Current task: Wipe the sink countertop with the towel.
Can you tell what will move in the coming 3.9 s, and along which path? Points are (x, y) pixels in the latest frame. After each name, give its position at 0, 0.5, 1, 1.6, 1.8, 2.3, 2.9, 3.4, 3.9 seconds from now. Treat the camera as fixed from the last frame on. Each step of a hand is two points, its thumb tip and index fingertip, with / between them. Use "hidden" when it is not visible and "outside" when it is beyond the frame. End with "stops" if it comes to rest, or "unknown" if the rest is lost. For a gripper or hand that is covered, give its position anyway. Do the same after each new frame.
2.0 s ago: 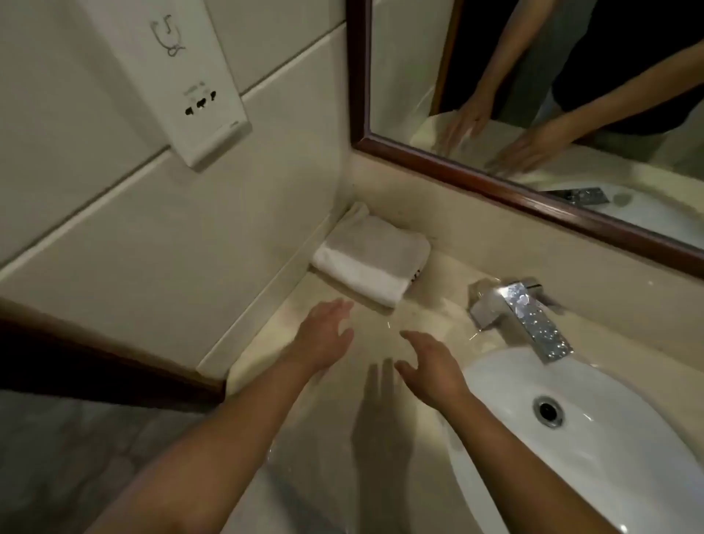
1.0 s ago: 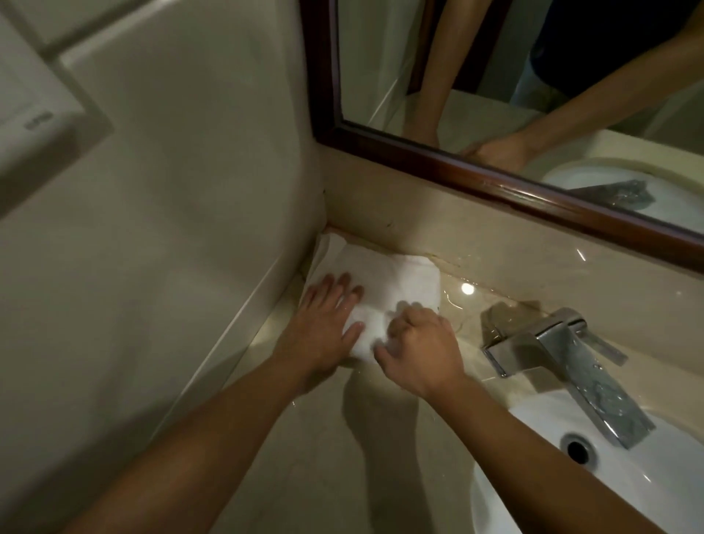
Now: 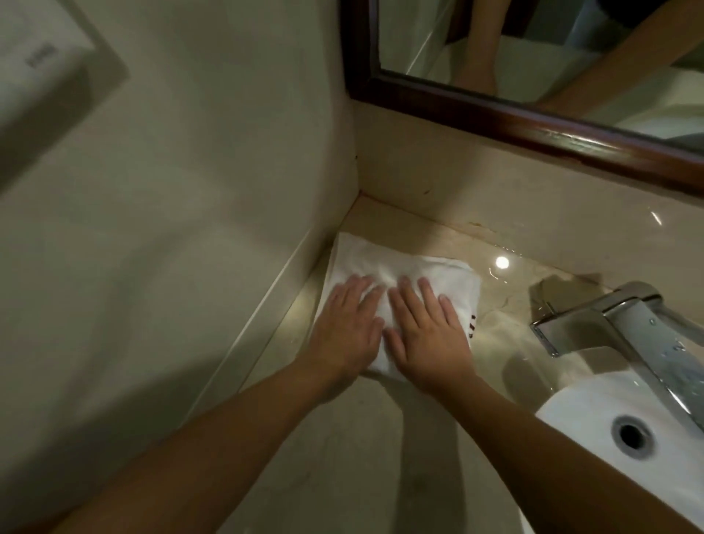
folded white towel with red logo: (397, 310) (398, 246) (413, 302) (465, 291) (467, 298) (469, 288) (478, 356) (508, 375) (488, 403)
left hand: (380, 315)/(379, 280) (380, 248)/(378, 216) (402, 307)/(396, 272) (456, 297)/(455, 261) (462, 301)/(466, 262) (460, 291)/(457, 262) (466, 365)/(457, 326) (496, 383)/(500, 339) (472, 414)/(476, 368)
right hand: (387, 326)/(395, 290) (387, 260)/(394, 228) (407, 316)/(412, 281) (460, 301)/(477, 273) (465, 306)/(483, 277) (469, 295)/(479, 274) (474, 368)/(481, 334) (509, 394)/(527, 354) (486, 428)/(500, 391)

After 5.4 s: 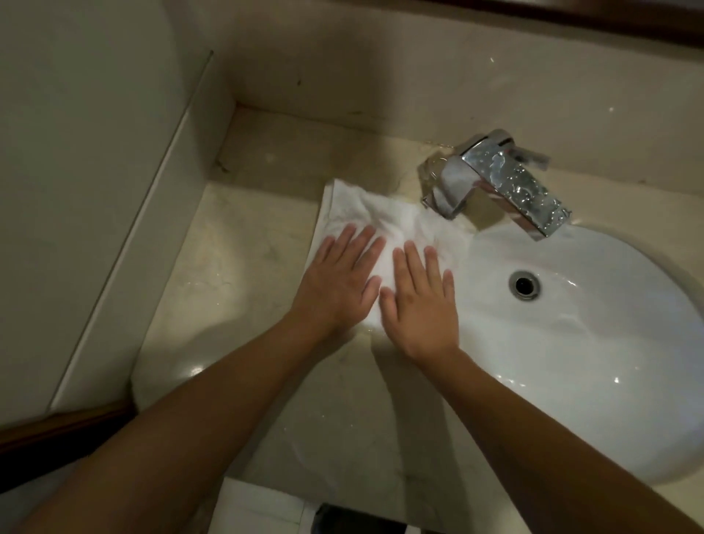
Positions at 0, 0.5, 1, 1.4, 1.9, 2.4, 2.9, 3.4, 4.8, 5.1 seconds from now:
folded white towel with red logo: (386, 263) (370, 293) (351, 269) (356, 355) (329, 321) (321, 335) (335, 400) (239, 339) (224, 334) (250, 283)
left hand: (376, 280)/(374, 243) (357, 308)/(351, 267) (339, 290)/(327, 250) (345, 382)/(326, 341) (316, 337)/(300, 306) (311, 366)/(296, 323) (321, 434)/(302, 386) (224, 373)/(209, 326) (210, 356)/(183, 319) (240, 302)/(221, 271)
right hand: (386, 285)/(399, 250) (374, 314)/(375, 275) (356, 295)/(357, 257) (364, 391)/(359, 347) (335, 339)/(326, 299) (327, 362)/(317, 321) (338, 427)/(321, 377) (240, 366)/(234, 323) (219, 349)/(205, 303) (244, 295)/(234, 250)

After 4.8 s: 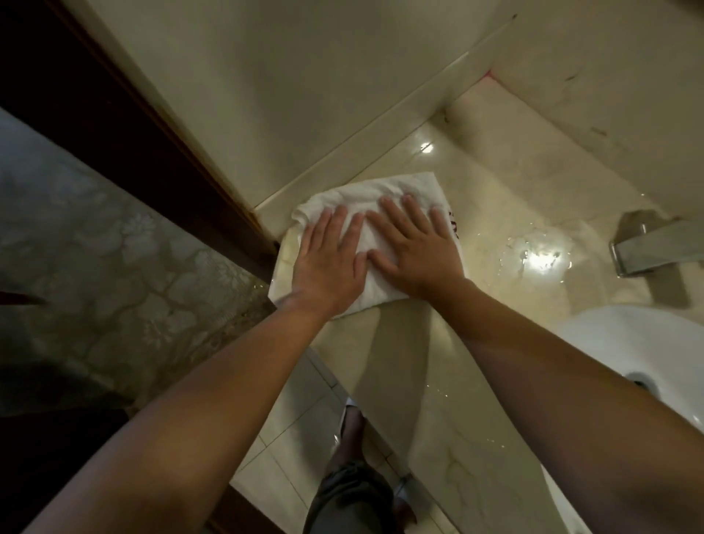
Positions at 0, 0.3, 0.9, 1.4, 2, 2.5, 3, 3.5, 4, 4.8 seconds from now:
folded white towel with red logo: (378, 243) (420, 219) (499, 252) (461, 306) (516, 198) (475, 268) (451, 377) (427, 301) (433, 346) (465, 429)
left hand: (365, 251)/(355, 213) (406, 227)/(399, 196) (474, 256)/(481, 226) (441, 312)/(447, 272) (497, 205)/(506, 171) (451, 282)/(450, 250) (432, 401)/(424, 360) (403, 311)/(407, 266) (416, 367)/(407, 316) (458, 459)/(445, 395)
right hand: (371, 251)/(375, 211) (416, 223)/(423, 185) (493, 265)/(506, 236) (454, 327)/(467, 289) (515, 207)/(537, 177) (474, 291)/(484, 255) (450, 413)/(456, 367) (422, 324)/(429, 278) (431, 375)/(435, 327) (477, 458)/(463, 407)

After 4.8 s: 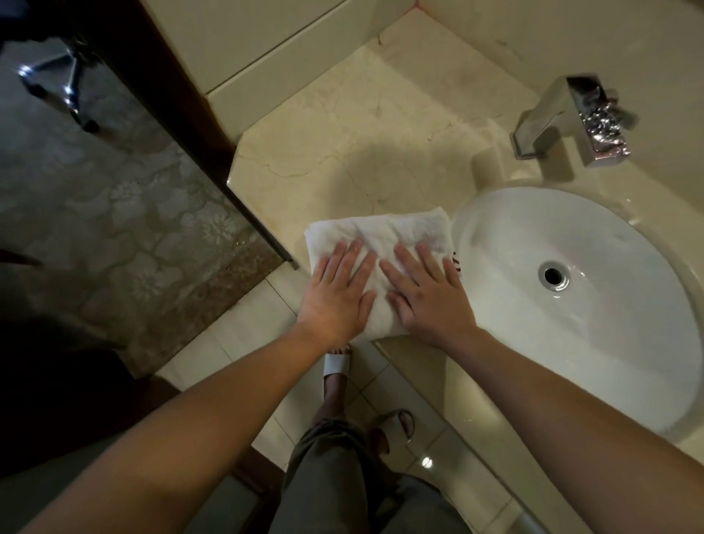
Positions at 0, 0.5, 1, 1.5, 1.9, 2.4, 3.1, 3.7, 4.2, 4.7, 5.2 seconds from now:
folded white towel with red logo: (383, 275) (386, 278) (416, 342) (421, 334) (467, 386) (434, 351) (538, 463) (526, 446) (580, 485) outside outside
left hand: (373, 290)/(369, 252) (380, 298)/(371, 265) (404, 364)/(404, 322) (404, 349)/(410, 312) (453, 399)/(464, 355) (406, 357)/(425, 321) (517, 476)/(540, 429) (498, 461)/(517, 423) (554, 498)/(567, 457) outside/(635, 513) outside/(642, 524)
right hand: (392, 295)/(385, 264) (399, 303)/(390, 272) (421, 374)/(422, 336) (415, 367)/(426, 332) (459, 415)/(479, 377) (414, 378)/(440, 345) (539, 495)/(556, 457) (509, 458)/(550, 438) (566, 499)/(602, 478) outside outside

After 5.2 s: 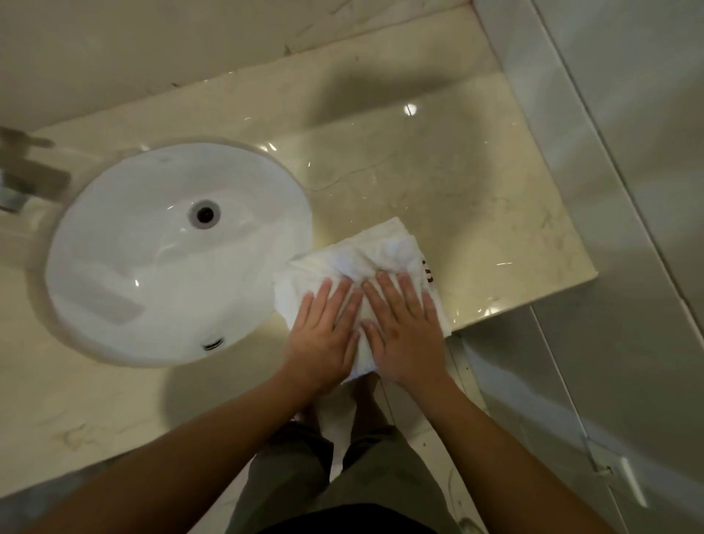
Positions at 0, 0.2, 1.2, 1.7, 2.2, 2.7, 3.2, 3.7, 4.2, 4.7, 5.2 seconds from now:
folded white towel with red logo: (365, 302) (382, 287) (400, 295) (397, 271) (443, 252) (482, 275) (486, 258) (499, 231) (428, 278) (440, 229) (465, 170)
left hand: (357, 329)/(352, 296) (379, 318)/(373, 280) (350, 202)/(360, 190) (381, 240)/(375, 211) (444, 249)/(437, 214) (484, 280)/(486, 247) (487, 259)/(486, 227) (499, 227)/(502, 196) (424, 282)/(420, 250) (435, 225)/(428, 196) (463, 166)/(453, 135)
right hand: (366, 322)/(374, 281) (385, 312)/(392, 269) (447, 226)/(430, 216) (420, 252)/(431, 223) (446, 260)/(460, 230) (482, 294)/(505, 268) (495, 262)/(512, 239) (498, 238)/(522, 212) (431, 275)/(444, 256) (442, 225)/(453, 199) (467, 172)/(474, 149)

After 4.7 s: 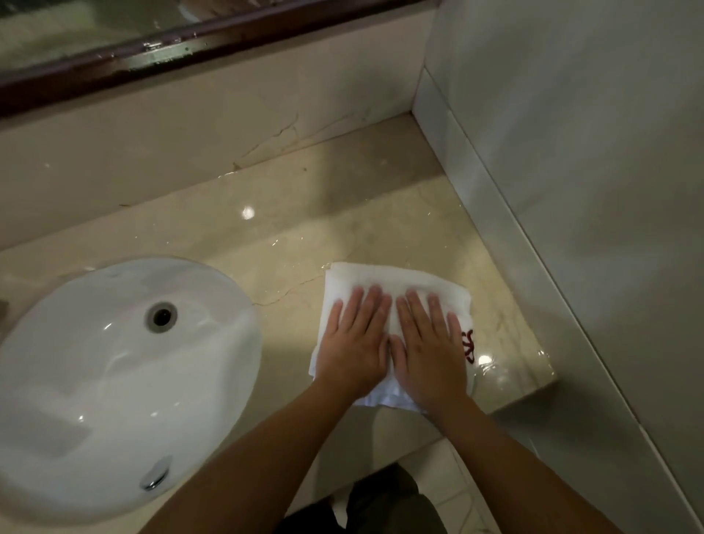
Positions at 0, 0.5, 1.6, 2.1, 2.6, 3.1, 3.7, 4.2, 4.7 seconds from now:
folded white towel with red logo: (394, 337) (415, 273) (414, 234) (402, 242) (397, 203) (376, 176) (339, 236) (336, 191) (342, 265)
left hand: (387, 335)/(380, 301) (411, 272)/(400, 240) (412, 229)/(402, 203) (396, 246)/(385, 220) (390, 201)/(383, 180) (367, 169)/(364, 154) (328, 236)/(313, 216) (327, 197)/(316, 171) (332, 270)/(326, 241)
right hand: (394, 335)/(406, 302) (417, 275)/(424, 249) (418, 233)/(421, 206) (405, 244)/(411, 220) (398, 203)/(404, 177) (377, 172)/(390, 150) (340, 235)/(335, 208) (337, 191)/(339, 163) (342, 270)/(355, 241)

